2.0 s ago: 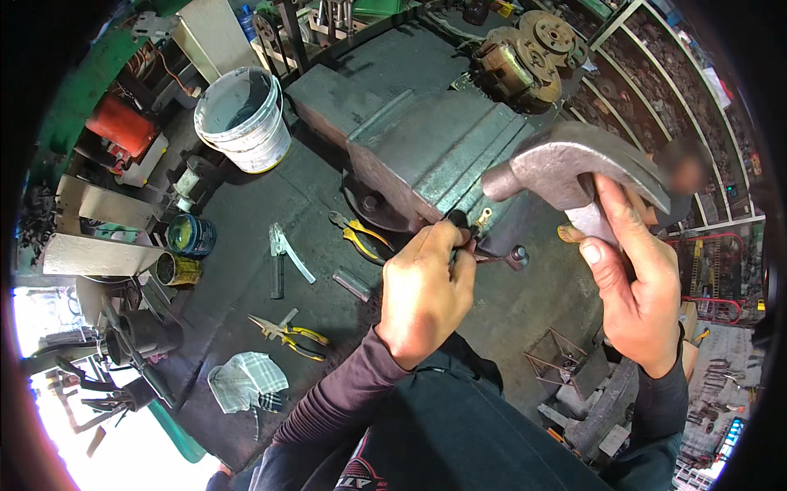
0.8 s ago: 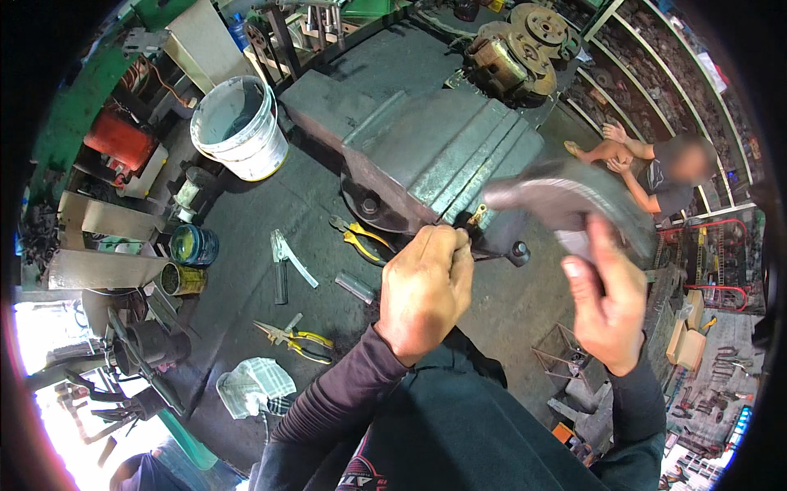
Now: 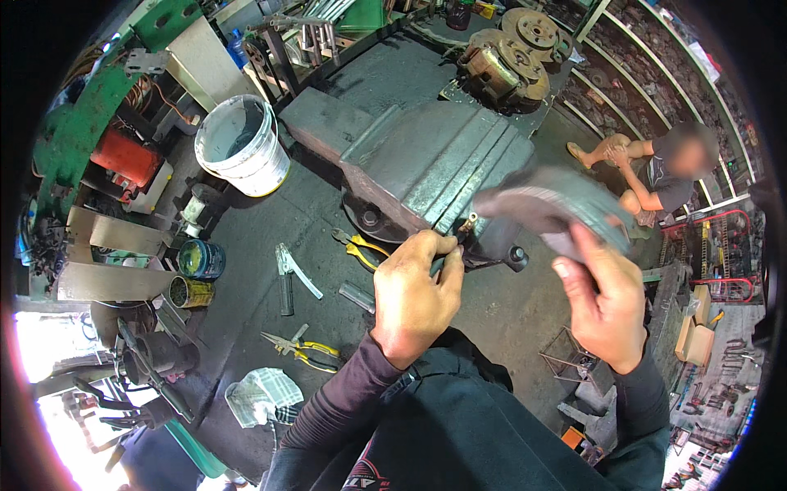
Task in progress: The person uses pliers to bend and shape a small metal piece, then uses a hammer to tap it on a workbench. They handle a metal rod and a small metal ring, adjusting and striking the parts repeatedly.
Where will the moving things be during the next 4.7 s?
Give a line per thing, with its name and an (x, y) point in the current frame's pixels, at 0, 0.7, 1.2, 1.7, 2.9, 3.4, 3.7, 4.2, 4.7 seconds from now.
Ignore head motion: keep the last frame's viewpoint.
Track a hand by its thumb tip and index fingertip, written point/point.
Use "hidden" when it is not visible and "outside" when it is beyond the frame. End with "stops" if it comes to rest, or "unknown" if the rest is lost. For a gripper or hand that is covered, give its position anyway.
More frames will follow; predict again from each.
claw hammer with blue handle: (562, 236) (384, 276) (312, 215) (318, 228) stops
black cable with brass ring terminal: (466, 227) (288, 346) (302, 434) (290, 377) (282, 301) (339, 355) (294, 424) (359, 386) (367, 372)
metal welding clamp with black grip: (288, 273) (288, 273) (288, 273) (288, 273) (292, 280) (350, 312) (372, 315) (408, 321) (393, 322)
left hand: (458, 252)/(449, 244) (282, 359)/(299, 346) (301, 442)/(308, 432) (294, 393)/(303, 376) (302, 297)/(292, 309) (361, 346)/(337, 346) (317, 411)/(322, 404) (371, 386)/(395, 373) (392, 367)/(405, 352)
right hand: (560, 263)/(567, 220) (386, 298)/(381, 259) (320, 219)/(306, 203) (336, 340)/(332, 330) (415, 332)/(404, 322) (349, 321)/(349, 306) (385, 286)/(358, 287) (433, 310)/(405, 314) (410, 304)/(376, 293)

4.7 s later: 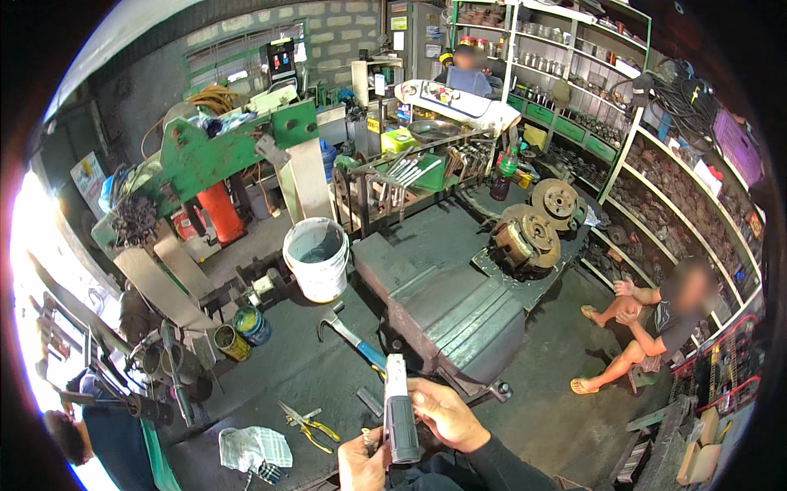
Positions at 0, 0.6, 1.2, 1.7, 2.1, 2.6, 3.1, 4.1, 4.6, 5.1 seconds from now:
black cable with brass ring terminal: (368, 439) (422, 408) hidden hidden hidden hidden hidden hidden hidden hidden
metal welding clamp with black grip: (398, 408) (504, 320) (573, 300) (585, 447) hidden hidden hidden hidden hidden hidden
left hand: (388, 439)/(401, 433) (443, 401)/(437, 393) (364, 479)/(368, 485) (419, 448)/(417, 456) (534, 463)/(528, 475) outside outside unknown
right hand: (414, 394)/(391, 387) (523, 359)/(489, 343) (584, 325)/(549, 316) (574, 460)/(561, 454) outside outside outside unknown

